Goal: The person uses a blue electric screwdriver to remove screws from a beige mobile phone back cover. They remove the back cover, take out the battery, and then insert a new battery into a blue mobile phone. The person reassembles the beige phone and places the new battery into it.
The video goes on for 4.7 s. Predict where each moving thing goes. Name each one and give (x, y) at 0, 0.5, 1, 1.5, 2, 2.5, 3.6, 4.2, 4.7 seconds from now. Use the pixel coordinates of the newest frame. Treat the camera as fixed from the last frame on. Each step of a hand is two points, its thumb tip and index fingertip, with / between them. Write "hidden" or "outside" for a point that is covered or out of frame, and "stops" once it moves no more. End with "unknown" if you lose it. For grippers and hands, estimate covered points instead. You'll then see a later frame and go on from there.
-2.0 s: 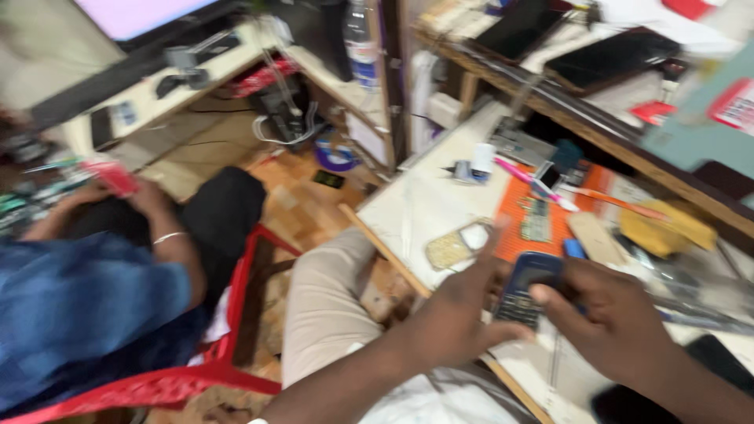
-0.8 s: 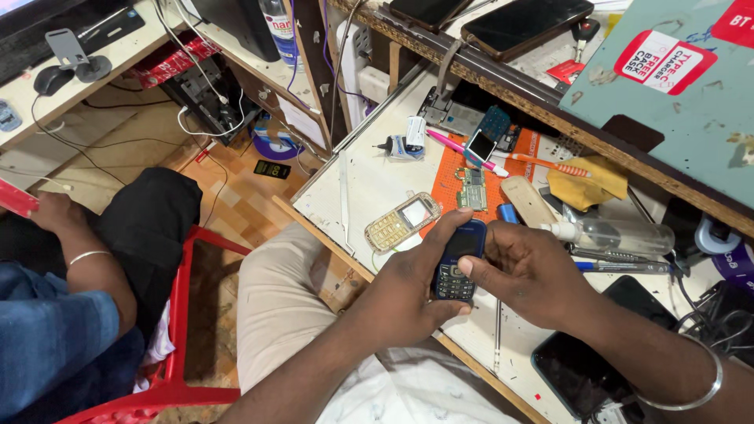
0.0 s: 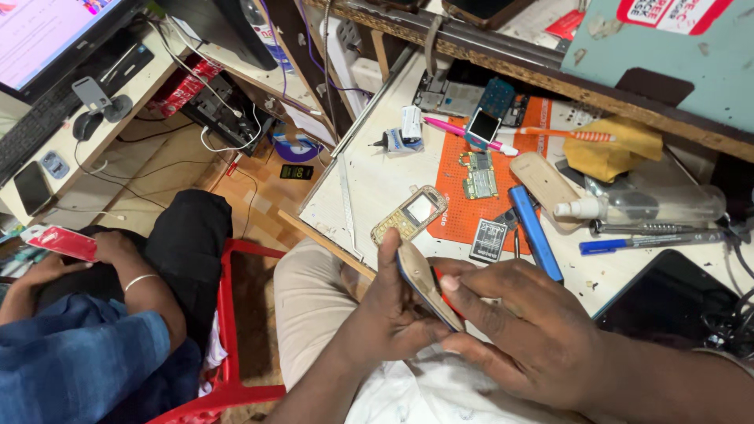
blue keypad phone: (426, 286) (414, 279) (438, 271) (427, 283) (432, 289) (434, 292) (455, 254) (468, 231) (469, 228)
red phone battery: (448, 294) (437, 303) (453, 292) (441, 301) (443, 309) (445, 312) (468, 268) hidden hidden
left hand: (449, 334)/(385, 236) (421, 347)/(407, 219) (430, 338)/(426, 207) (418, 347)/(420, 222) (417, 352)/(424, 233) (420, 356)/(429, 230) (441, 317)/(435, 200) (478, 291)/(431, 183) (485, 282)/(434, 188)
right hand: (449, 350)/(444, 283) (461, 334)/(442, 270) (462, 330)/(458, 264) (460, 345)/(445, 301) (462, 353)/(449, 310) (459, 348)/(451, 307) (480, 287)/(474, 249) (507, 259)/(486, 216) (503, 246)/(487, 215)

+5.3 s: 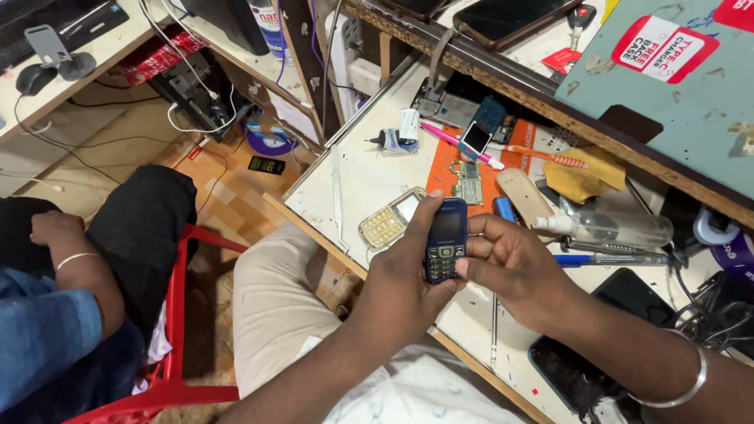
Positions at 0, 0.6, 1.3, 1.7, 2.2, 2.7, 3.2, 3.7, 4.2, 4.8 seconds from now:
left hand: (462, 280)/(432, 193) (457, 274)/(423, 190) (454, 266)/(418, 183) (457, 274)/(420, 186) (459, 277)/(418, 190) (460, 287)/(432, 192) stops
right hand: (463, 268)/(448, 238) (450, 257)/(441, 236) (450, 252)/(432, 229) (451, 253)/(434, 234) (452, 253)/(437, 233) (450, 253)/(433, 237) (452, 255)/(435, 236) (453, 255)/(435, 235) (454, 259)/(437, 238) (456, 262)/(439, 241)

